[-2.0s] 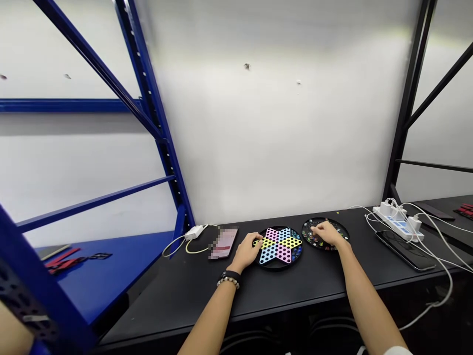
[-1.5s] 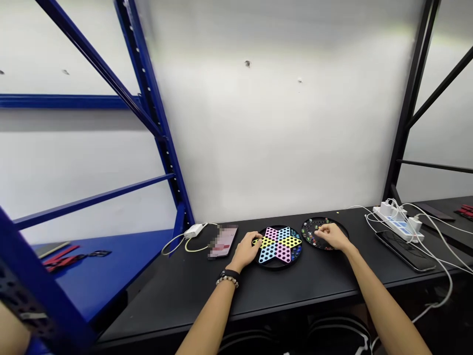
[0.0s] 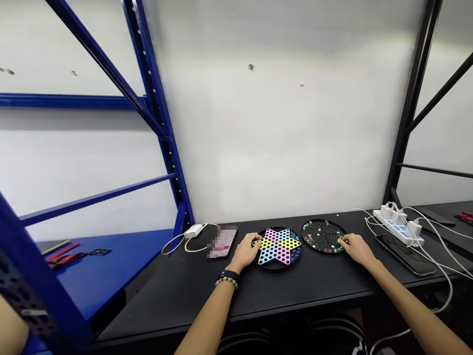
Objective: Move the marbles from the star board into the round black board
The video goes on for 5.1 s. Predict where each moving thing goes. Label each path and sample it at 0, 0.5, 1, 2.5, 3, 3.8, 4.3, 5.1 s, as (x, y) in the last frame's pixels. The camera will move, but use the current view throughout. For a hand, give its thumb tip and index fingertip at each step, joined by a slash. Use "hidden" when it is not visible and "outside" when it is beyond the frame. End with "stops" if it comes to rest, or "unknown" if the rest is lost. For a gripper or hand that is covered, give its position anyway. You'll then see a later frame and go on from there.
right hand: (339, 240)/(342, 246) (336, 239)/(337, 241) (337, 240)/(337, 240) (275, 234)/(283, 245) (262, 260)/(264, 262) (259, 268)/(262, 265) (306, 239)/(309, 243) (310, 231)/(317, 246)

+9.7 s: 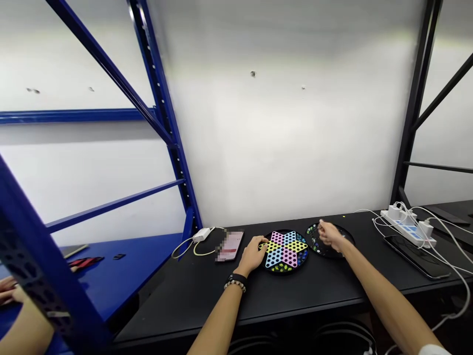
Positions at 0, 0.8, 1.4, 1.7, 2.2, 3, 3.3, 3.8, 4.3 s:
round Chinese checkers board with colorful star: (285, 250) (285, 249) (285, 251) (288, 258) (288, 262) stops
left hand: (265, 245)/(267, 243) (263, 246)/(267, 242) (265, 246)/(268, 243) (269, 251)/(272, 247) (270, 253)/(272, 251) (271, 251)/(272, 251) stops
right hand: (319, 221)/(320, 229) (330, 223)/(331, 223) unknown

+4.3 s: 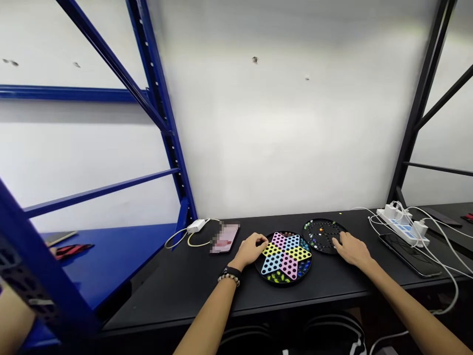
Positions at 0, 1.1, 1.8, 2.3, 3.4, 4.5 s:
left hand: (267, 242)/(268, 244) (265, 242)/(266, 244) (265, 241)/(267, 243) (263, 241)/(268, 243) (265, 240)/(268, 243) (251, 228)/(255, 230)
right hand: (336, 239)/(341, 244) (312, 225)/(315, 234) unknown

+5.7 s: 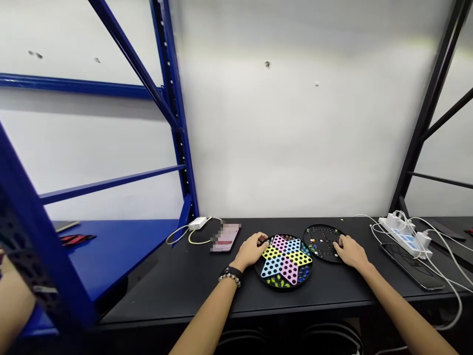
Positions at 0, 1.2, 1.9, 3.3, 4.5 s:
right hand: (336, 241)/(341, 246) (305, 239)/(308, 244) (309, 246)/(315, 262) unknown

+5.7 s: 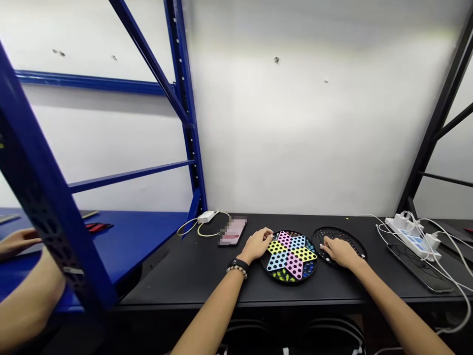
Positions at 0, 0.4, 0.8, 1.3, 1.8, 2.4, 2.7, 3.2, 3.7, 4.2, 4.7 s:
round black board with printed white face: (339, 248) (339, 248) (339, 248) (339, 248) (339, 248) (339, 248) (339, 248) (341, 250) (347, 239) (292, 248) (289, 253)
left hand: (271, 236)/(273, 235) (262, 224)/(269, 229) (261, 224)/(269, 231) (259, 222)/(269, 232) (258, 220)/(268, 232) (259, 221)/(268, 232) (271, 238)/(272, 237) (272, 254)/(275, 239) (272, 238)/(273, 237) (262, 224)/(272, 236) (274, 248)/(272, 234)
right hand: (323, 246)/(327, 249) (273, 238)/(275, 243) (266, 251)/(262, 253) (262, 246)/(261, 243) (257, 251)/(254, 243) (250, 271)/(253, 259) (289, 245)/(293, 235) (340, 260)/(342, 253) (349, 239)/(352, 244) (305, 225)/(307, 226) (302, 237)/(302, 235)

